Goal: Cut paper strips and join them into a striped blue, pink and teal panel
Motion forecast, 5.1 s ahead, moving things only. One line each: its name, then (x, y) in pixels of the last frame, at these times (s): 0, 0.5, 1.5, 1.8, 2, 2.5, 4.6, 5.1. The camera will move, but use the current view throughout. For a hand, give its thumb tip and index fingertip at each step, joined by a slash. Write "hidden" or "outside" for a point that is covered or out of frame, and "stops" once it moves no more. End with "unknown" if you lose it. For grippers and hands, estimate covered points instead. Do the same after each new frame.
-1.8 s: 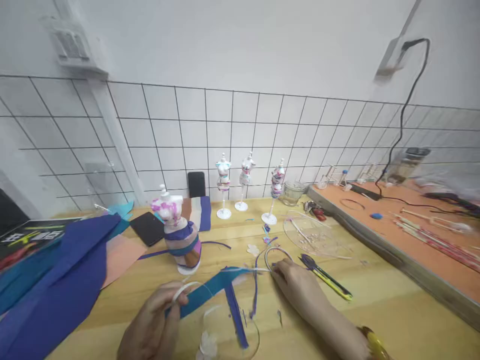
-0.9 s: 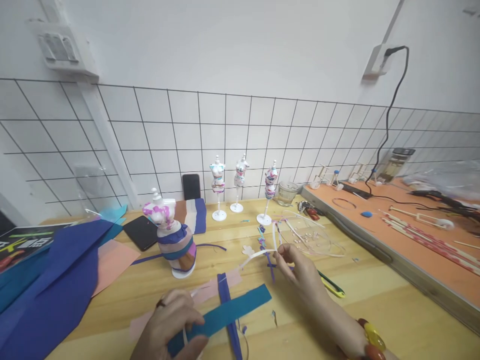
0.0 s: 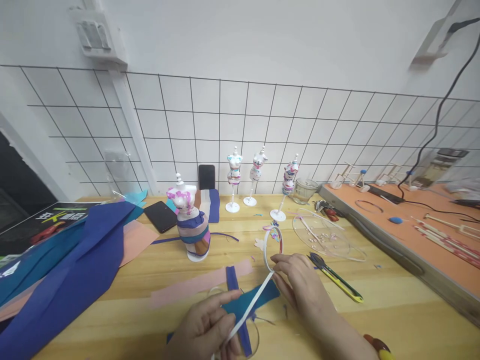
thin tape roll: (273, 248) (269, 247) (269, 257) stops
yellow-green thread snips: (335, 277) (335, 277) (318, 261) (320, 260) (316, 243) (251, 329) (267, 329) (289, 291)
white tape backing strip: (251, 305) (250, 286) (240, 300) (241, 297) (241, 296) (241, 294) hidden (188, 359)
bunch of thin blue paper offcuts: (301, 261) (301, 261) (301, 261) (301, 261) (306, 261) (278, 284) hidden (182, 301)
left hand: (238, 313)/(243, 297) (239, 301)/(236, 317) (231, 305)/(234, 317) (231, 303)/(234, 318) (231, 303)/(233, 317) (228, 303)/(230, 315) unknown
right hand: (278, 274)/(271, 273) (274, 266)/(271, 270) (320, 268)/(318, 273) (323, 267)/(329, 278) (320, 253)/(323, 263) (253, 323)/(261, 352) (260, 345)/outside (283, 294)/(294, 311)

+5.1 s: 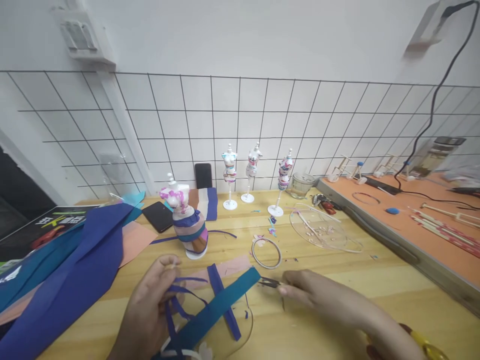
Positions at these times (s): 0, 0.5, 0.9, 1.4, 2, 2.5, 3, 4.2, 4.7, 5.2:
yellow-green thread snips: (273, 284) (299, 289) stops
white tape backing strip: (184, 353) (173, 350) (172, 340) (170, 349) outside outside (147, 346) (169, 290) (187, 283) (180, 304)
bunch of thin blue paper offcuts: (177, 298) (139, 310) (136, 304) (155, 318) (169, 315) (151, 307) (142, 311) (166, 287) (176, 320) (185, 293)
long thin blue paper offcut: (212, 231) (212, 231) (212, 232) (214, 229) (166, 277) (158, 257) (164, 323) (118, 295) (131, 296) (142, 297)
left hand: (182, 266)/(176, 263) (152, 258)/(158, 254) (137, 253)/(142, 270) (163, 265)/(177, 269) (168, 282)/(175, 305) (157, 259)/(153, 272) (145, 261)/(140, 274) (160, 253)/(160, 277) (185, 276)/(185, 308) (186, 265)/(189, 282)
right hand: (278, 287)/(289, 303) (277, 261)/(281, 269) (221, 238)/(221, 230) (252, 215)/(254, 218) (192, 299)/(186, 290) (195, 334)/(208, 346) (178, 322)/(179, 297) (187, 312)/(197, 329) (196, 268)/(204, 283) unknown

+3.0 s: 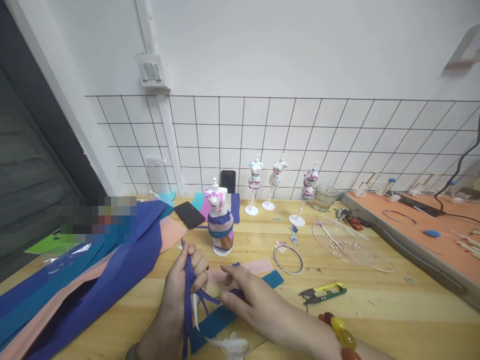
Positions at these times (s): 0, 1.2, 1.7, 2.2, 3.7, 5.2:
white tape backing strip: (196, 312) (211, 272) (225, 268) (219, 284) (224, 273) hidden
bunch of thin blue paper offcuts: (189, 285) (209, 268) (220, 293) (225, 275) (224, 278) (312, 205)
long thin blue paper offcut: (208, 297) (175, 268) (183, 270) (191, 273) (199, 274) hidden
left hand: (189, 247)/(190, 255) (205, 240)/(202, 260) (226, 260)/(223, 288) (224, 253)/(224, 269) (232, 258)/(234, 260) (231, 257)/(231, 267)
right hand: (221, 296)/(217, 280) (225, 292)/(232, 309) (232, 257)/(237, 272) unknown

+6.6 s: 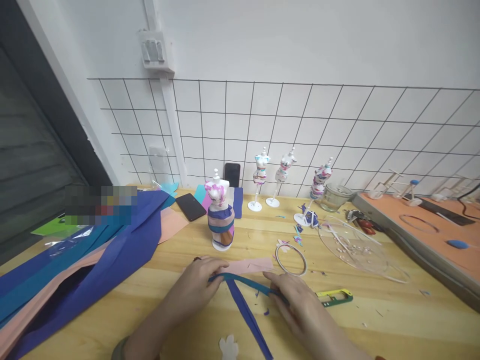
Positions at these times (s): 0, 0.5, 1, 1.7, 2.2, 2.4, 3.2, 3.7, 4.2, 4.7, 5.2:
teal paper strip: (241, 281) (205, 299) (207, 299) (203, 304) (208, 308) stops
pink paper strip: (240, 266) (240, 266) (240, 266) (240, 266) (240, 266) (240, 266) (237, 266) (241, 264) (248, 267) (263, 332) (246, 287)
wide blue paper strip: (248, 316) (239, 310) (238, 314) (242, 320) stops
thin tape roll: (291, 260) (291, 260) (291, 260) (291, 260) (291, 260) (291, 260) (291, 260) (299, 254) stops
left hand: (220, 274)/(230, 267) (202, 288)/(202, 289) (192, 288)/(197, 282) (190, 289)/(203, 271) (198, 269)/(204, 259) (200, 269)/(206, 259) (213, 266)/(215, 259) (213, 268)/(211, 272) (224, 281)/(230, 282) (236, 320)/(244, 310) (225, 285)/(230, 274)
right hand: (276, 294)/(263, 277) (267, 344)/(247, 298) (268, 311)/(255, 302) (273, 313)/(253, 288) (272, 297)/(257, 274) (269, 296)/(252, 279) (309, 254)/(302, 240) (298, 264)/(286, 253) (287, 278)/(274, 259) outside/(251, 348) (283, 281)/(284, 295)

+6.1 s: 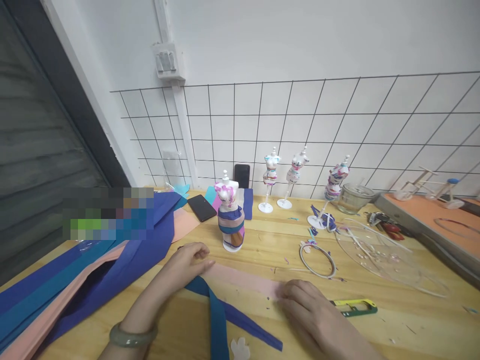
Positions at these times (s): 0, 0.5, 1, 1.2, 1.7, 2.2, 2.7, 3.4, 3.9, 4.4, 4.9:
teal paper strip: (216, 308) (215, 303) (247, 308) (252, 298) (248, 302) (250, 301) (247, 292) (244, 295) (239, 296) stops
left hand: (212, 262)/(212, 256) (206, 288)/(209, 293) (249, 307)/(247, 310) (249, 300)/(248, 302) (248, 294)/(237, 304) (239, 291)/(234, 292) (218, 279)/(217, 271) (208, 278)/(211, 260) (207, 277)/(210, 255) stops
right hand: (288, 312)/(273, 307) (277, 328)/(263, 323) unknown

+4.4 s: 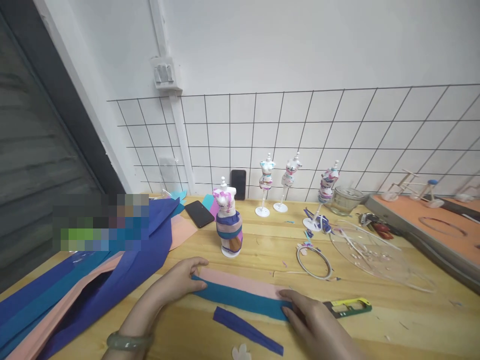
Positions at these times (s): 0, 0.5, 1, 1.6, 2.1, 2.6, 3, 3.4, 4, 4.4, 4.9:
right hand: (286, 307)/(276, 296) (287, 310)/(276, 296) (294, 308)/(281, 291) (295, 307)/(281, 290) (297, 306)/(284, 285) (297, 306)/(284, 278) (297, 306)/(285, 276) (298, 306)/(286, 275) (302, 309)/(287, 277) (302, 310)/(286, 278) (302, 311)/(284, 284)

